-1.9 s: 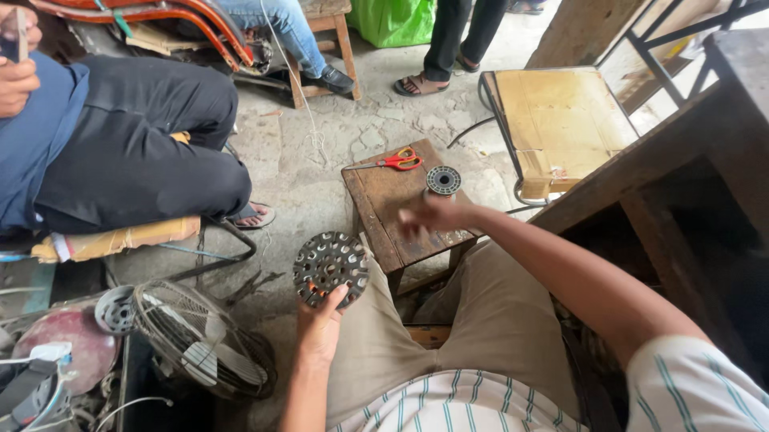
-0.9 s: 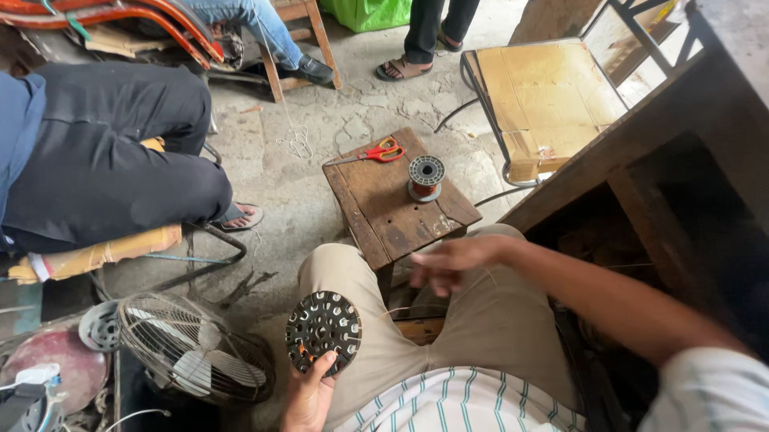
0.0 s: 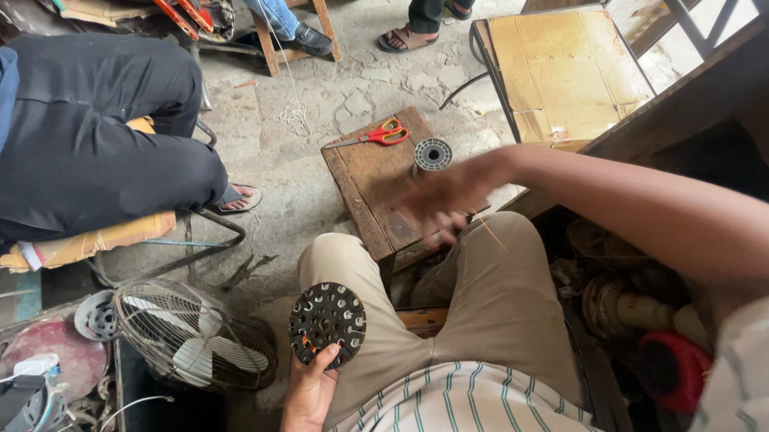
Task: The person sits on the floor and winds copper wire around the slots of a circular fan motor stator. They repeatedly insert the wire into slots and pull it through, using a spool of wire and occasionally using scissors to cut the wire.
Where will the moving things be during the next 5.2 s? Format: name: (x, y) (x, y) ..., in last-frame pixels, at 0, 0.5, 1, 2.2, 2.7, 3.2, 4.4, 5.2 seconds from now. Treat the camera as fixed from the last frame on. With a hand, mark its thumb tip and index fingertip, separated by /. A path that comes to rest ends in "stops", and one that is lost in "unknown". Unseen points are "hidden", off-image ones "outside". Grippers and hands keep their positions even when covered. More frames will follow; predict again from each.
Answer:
round slotted metal fan stator: (327, 324) (336, 323) (337, 321) hidden hidden hidden (382, 203) (392, 201)
thin copper wire strand: (490, 232) hidden hidden hidden hidden hidden (412, 221) hidden
right hand: (418, 205)/(397, 211) (504, 72)/(507, 39) (479, 144)/(513, 132) (558, 248)/(558, 231) (567, 217)/(539, 222) (541, 248)/(536, 269) (419, 223)/(418, 228) (408, 232)/(404, 237)

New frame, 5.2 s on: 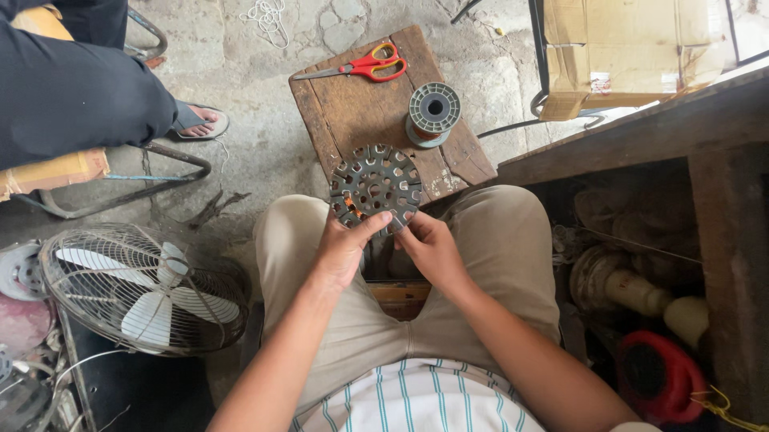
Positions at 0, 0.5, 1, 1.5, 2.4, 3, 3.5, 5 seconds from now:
right hand: (396, 223)/(391, 228) (388, 236)/(392, 246) (389, 244)/(381, 252) (419, 212)/(399, 221) (399, 227)/(395, 241) (384, 244)/(392, 255) (402, 234)/(391, 243) (403, 228)/(399, 240)

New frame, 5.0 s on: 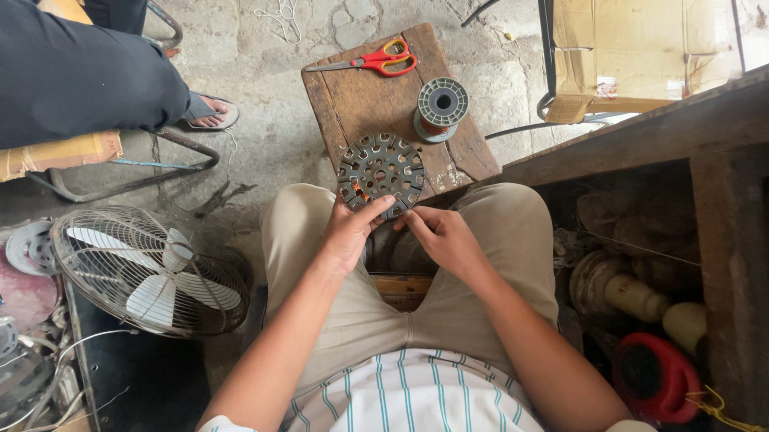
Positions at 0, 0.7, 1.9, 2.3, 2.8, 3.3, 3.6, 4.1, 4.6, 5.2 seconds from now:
round slotted metal fan stator: (381, 175) (396, 176) (393, 182) (365, 171) (382, 179) (399, 181) (389, 179) (387, 179) (382, 182) (386, 185)
thin copper wire strand: hidden hidden (435, 183) (401, 211) (405, 213) hidden hidden hidden hidden hidden
left hand: (387, 201)/(382, 183) (391, 198)/(385, 176) (397, 207)/(393, 188) (377, 194)/(367, 175) (388, 203)/(383, 185) (400, 200)/(394, 188) (392, 198)/(383, 176) (393, 198)/(381, 178) (383, 195)/(378, 180) (391, 201)/(387, 186)
right hand: (409, 218)/(404, 229) (397, 236)/(398, 236) (442, 186)/(423, 199) (409, 221)/(405, 236) (407, 222)/(406, 235) (383, 238)/(382, 254) (396, 236)/(394, 254) (394, 229)/(384, 241) (383, 252)/(383, 253) (403, 227)/(393, 236)

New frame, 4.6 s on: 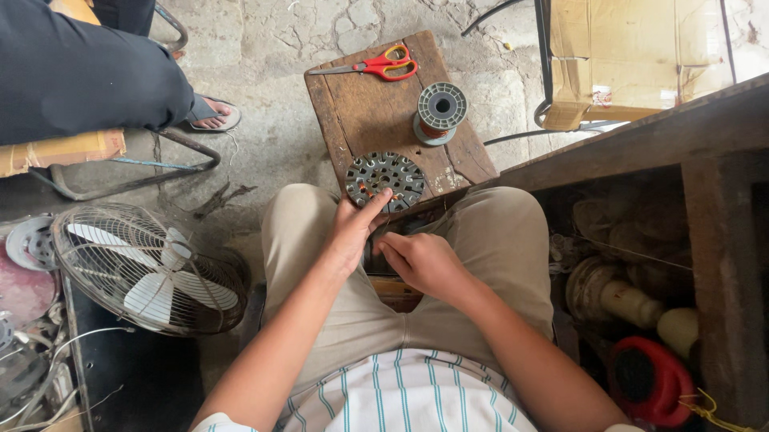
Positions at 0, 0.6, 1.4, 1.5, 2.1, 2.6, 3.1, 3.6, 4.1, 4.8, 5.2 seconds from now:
round slotted metal fan stator: (384, 182) (389, 186) (392, 187) (395, 189) (377, 176) (389, 182) (388, 181) (371, 175) (384, 184) (381, 181) (387, 183)
thin copper wire strand: hidden hidden hidden hidden (413, 196) (408, 201) (403, 206) (397, 212) (405, 214) hidden hidden
left hand: (386, 195)/(381, 181) (394, 201)/(390, 187) (393, 201)/(391, 187) (395, 202)/(396, 190) (386, 205)/(377, 177) (388, 214)/(385, 185) (386, 203)/(383, 187) (375, 195)/(373, 183) (383, 202)/(385, 191) (385, 199)/(384, 189) (391, 203)/(391, 194)
right hand: (385, 252)/(384, 253) (405, 227)/(395, 235) (420, 204)/(407, 210) (425, 199)/(411, 206) (422, 199)/(421, 203) (428, 202)/(432, 215) (422, 208)/(419, 215) (403, 225)/(403, 237) (402, 219)/(396, 231) (393, 235)/(382, 232) (394, 238)/(383, 239)

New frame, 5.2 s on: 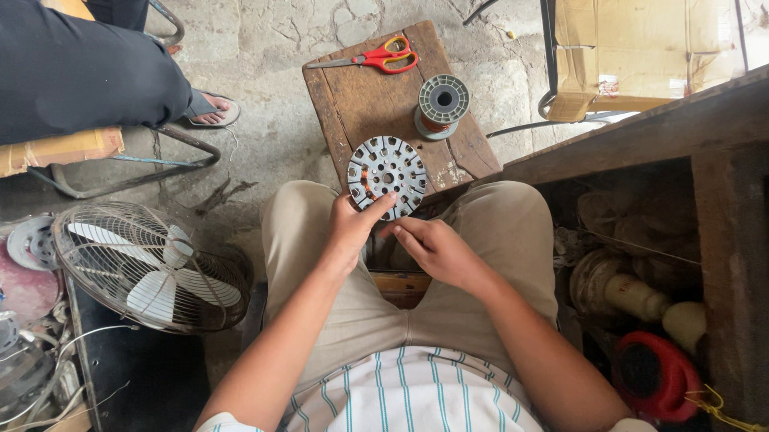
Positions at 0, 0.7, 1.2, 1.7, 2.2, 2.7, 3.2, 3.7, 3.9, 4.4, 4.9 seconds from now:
round slotted metal fan stator: (387, 178) (384, 177) (385, 177) (392, 179) (385, 175) (387, 175) (392, 176) (391, 179) (376, 175) (369, 171) (394, 184)
left hand: (391, 197)/(391, 188) (384, 195)/(384, 188) (387, 196)/(387, 188) (393, 202)/(393, 189) (390, 198)/(386, 183) (390, 201)/(386, 189) (397, 204)/(390, 182) (399, 211)/(394, 186) (388, 200)/(379, 181) (379, 195)/(374, 178) (401, 207)/(395, 198)
right hand: (394, 233)/(383, 234) (391, 234)/(381, 232) (399, 229)/(390, 236) (432, 191)/(415, 206) (438, 191)/(421, 205) (422, 204)/(407, 215) (449, 190)/(427, 206) (451, 185)/(428, 189) (438, 193)/(424, 208) (415, 214)/(415, 226) (382, 246)/(383, 249)

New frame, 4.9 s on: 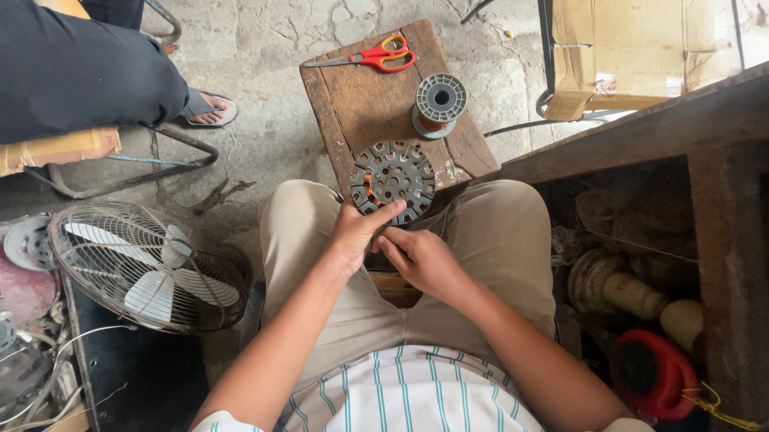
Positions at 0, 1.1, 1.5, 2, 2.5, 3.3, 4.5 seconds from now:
left hand: (400, 206)/(394, 197) (391, 202)/(387, 188) (390, 203)/(388, 189) (386, 197)/(385, 184) (391, 201)/(389, 191) (399, 209)/(395, 189) (396, 207)/(389, 194)
right hand: (381, 245)/(382, 248) (385, 255)/(390, 251) (385, 252)/(393, 251) (380, 254)/(389, 253) (397, 234)/(391, 235) (426, 193)/(415, 206) (399, 227)/(397, 235)

